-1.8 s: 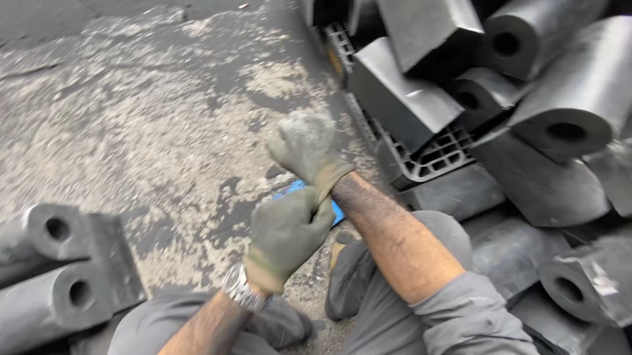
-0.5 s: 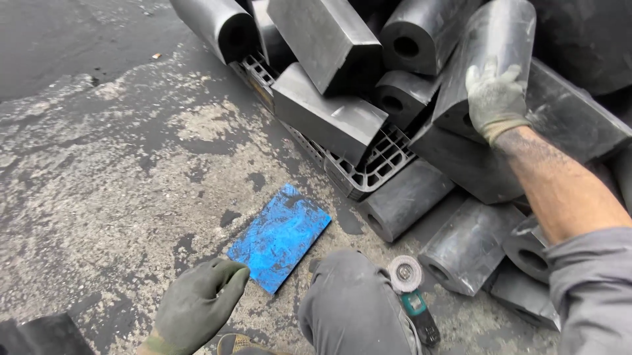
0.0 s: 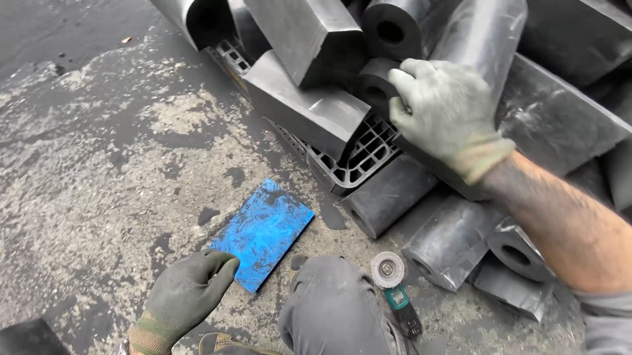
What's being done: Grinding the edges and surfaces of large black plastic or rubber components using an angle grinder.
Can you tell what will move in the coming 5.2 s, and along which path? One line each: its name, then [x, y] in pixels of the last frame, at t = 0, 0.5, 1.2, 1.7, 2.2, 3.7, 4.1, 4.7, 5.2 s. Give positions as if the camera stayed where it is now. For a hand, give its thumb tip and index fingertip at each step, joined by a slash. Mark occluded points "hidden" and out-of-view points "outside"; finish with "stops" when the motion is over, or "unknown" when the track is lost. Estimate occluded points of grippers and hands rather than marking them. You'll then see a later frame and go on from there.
black D-shaped rubber block with a hole: [472, 64] [465, 64] [453, 63] [461, 100] [433, 134] [253, 262] [203, 279] [261, 262] [263, 256]
left hand: [239, 263]/[232, 262] [237, 270]/[235, 268] [234, 265]/[229, 269] [233, 280]/[230, 279] [231, 279]/[231, 269] [221, 304]/[215, 309] [223, 275]/[215, 297] [249, 266]/[247, 263] [241, 257]/[225, 223]
right hand: [403, 87]/[405, 71] [458, 98]/[462, 58] [447, 122]/[466, 80] [472, 13]/[486, 7] [444, 77]/[470, 77] [287, 233]/[314, 215] [235, 280]/[237, 270] [277, 251]/[302, 238] [308, 262]/[307, 267]

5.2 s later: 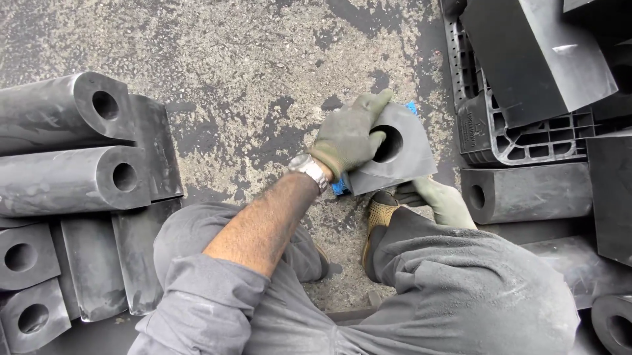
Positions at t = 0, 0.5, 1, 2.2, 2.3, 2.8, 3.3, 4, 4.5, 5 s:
teal angle grinder with green wheel: [487, 252] [487, 252] hidden outside [620, 312] [543, 259] [531, 262] [492, 217] [486, 229] [483, 218]
left hand: [378, 134]/[383, 89] [370, 127]/[369, 85] [366, 131]/[367, 88] [343, 188]/[342, 187] [343, 197]/[340, 194] [348, 232]/[332, 229] outside/[481, 351] [451, 336]/[433, 262] [449, 344]/[442, 291] [453, 326]/[444, 275]
right hand: [410, 182]/[399, 186] [553, 290]/[524, 283] [584, 330]/[554, 318] outside outside/[628, 271] [603, 283]/[514, 247] [608, 266]/[512, 225] [526, 229]/[470, 206] [512, 230]/[462, 211] [507, 211]/[460, 205]

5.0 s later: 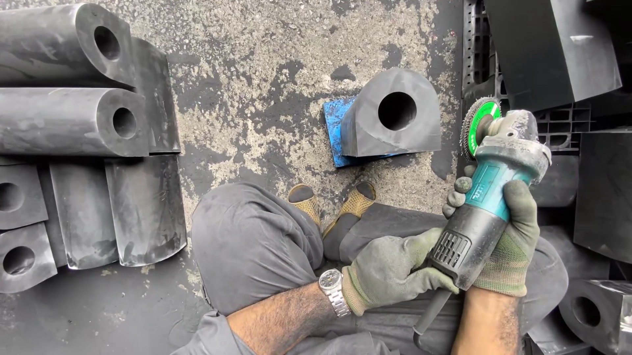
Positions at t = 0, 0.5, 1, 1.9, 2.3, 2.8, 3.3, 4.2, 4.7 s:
teal angle grinder with green wheel: [491, 192] [492, 193] [432, 224] [417, 223] [417, 225] [412, 221] [411, 220] [410, 215] [429, 227]
left hand: [454, 287]/[448, 242] [468, 298]/[457, 249] [426, 263]/[425, 256] [411, 253]/[409, 240] [412, 256]/[409, 243] [409, 255]/[410, 242] [407, 253]/[409, 239] [406, 246]/[408, 237] [421, 259]/[415, 245]
right hand: [520, 185]/[471, 178] [516, 187]/[475, 176] [440, 223]/[417, 215] [420, 219]/[405, 215] [421, 219]/[407, 214] [415, 219]/[403, 216] [410, 219]/[399, 215] [408, 212]/[396, 209] [432, 225]/[416, 219]

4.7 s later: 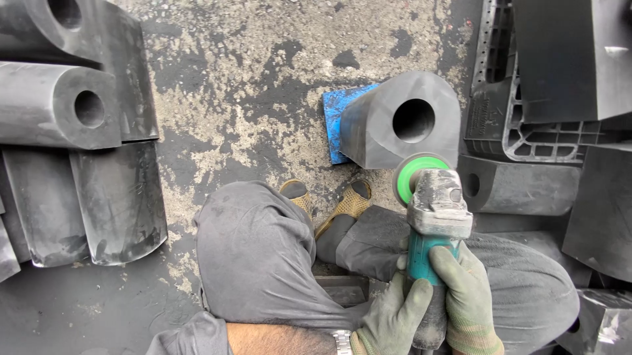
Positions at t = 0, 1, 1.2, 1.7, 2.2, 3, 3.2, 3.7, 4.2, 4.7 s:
teal angle grinder with green wheel: [433, 247] [445, 250] [449, 251] [483, 255] [458, 245] [427, 237] [412, 228] [418, 225] [414, 217] [412, 210]
left hand: [425, 285]/[415, 260] [433, 288]/[428, 270] [436, 289]/[428, 269] [475, 321]/[443, 285] [446, 305]/[452, 287] [422, 276]/[417, 260] [412, 270]/[410, 249] [416, 263]/[416, 251] [412, 258]/[413, 241] [410, 251]/[413, 237]
right hand: [438, 248]/[419, 235] [446, 251]/[426, 237] [461, 248]/[437, 239] [501, 260]/[458, 243] [471, 236]/[445, 229] [431, 228]/[416, 222] [407, 224]/[398, 218] [414, 216]/[403, 213] [410, 208]/[401, 208] [406, 202]/[396, 203]

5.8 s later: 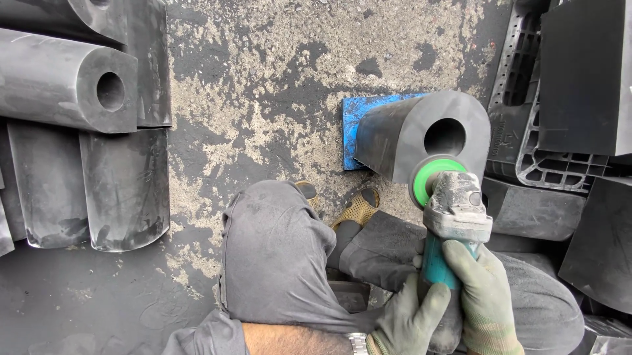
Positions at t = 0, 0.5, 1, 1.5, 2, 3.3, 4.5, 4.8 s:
teal angle grinder with green wheel: [449, 251] [458, 259] [446, 255] [436, 250] [431, 241] [474, 256] [427, 248] [449, 248]
left hand: [440, 290]/[433, 268] [449, 295]/[435, 281] [439, 295]/[433, 272] [432, 288]/[428, 268] [428, 280]/[427, 262] [461, 289]/[445, 286] [425, 287]/[421, 267] [435, 286]/[432, 276]
right hand: [450, 240]/[432, 231] [466, 249]/[445, 242] [452, 247]/[436, 239] [442, 242]/[426, 233] [432, 234]/[422, 227] [485, 246]/[464, 233] [426, 246]/[417, 237] [454, 239]/[439, 230]

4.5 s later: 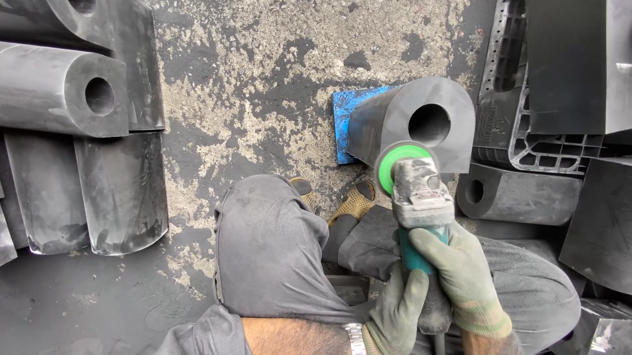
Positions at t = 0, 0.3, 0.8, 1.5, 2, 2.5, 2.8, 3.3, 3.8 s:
black D-shaped rubber block with a hole: [415, 123] [415, 123] [415, 123] [415, 123] [415, 123] [415, 134] [404, 143] [404, 156] [408, 157]
teal angle grinder with green wheel: [423, 237] [444, 236] [438, 235] [435, 244] [513, 262] [464, 288] [442, 293] [412, 289] [407, 292]
left hand: [422, 274]/[418, 257] [431, 273]/[430, 265] [431, 272]/[430, 264] [427, 278]/[425, 264] [438, 221]/[411, 186] [408, 149]/[379, 99] [407, 144]/[429, 96] [392, 143]/[409, 113] [392, 135]/[397, 108]
right hand: [421, 235]/[413, 226] [448, 226]/[434, 218] [443, 227]/[431, 218] [429, 240]/[417, 233] [554, 264]/[516, 233] [472, 284]/[450, 265] [449, 291]/[431, 271] [410, 289]/[399, 274] [399, 293]/[391, 278]

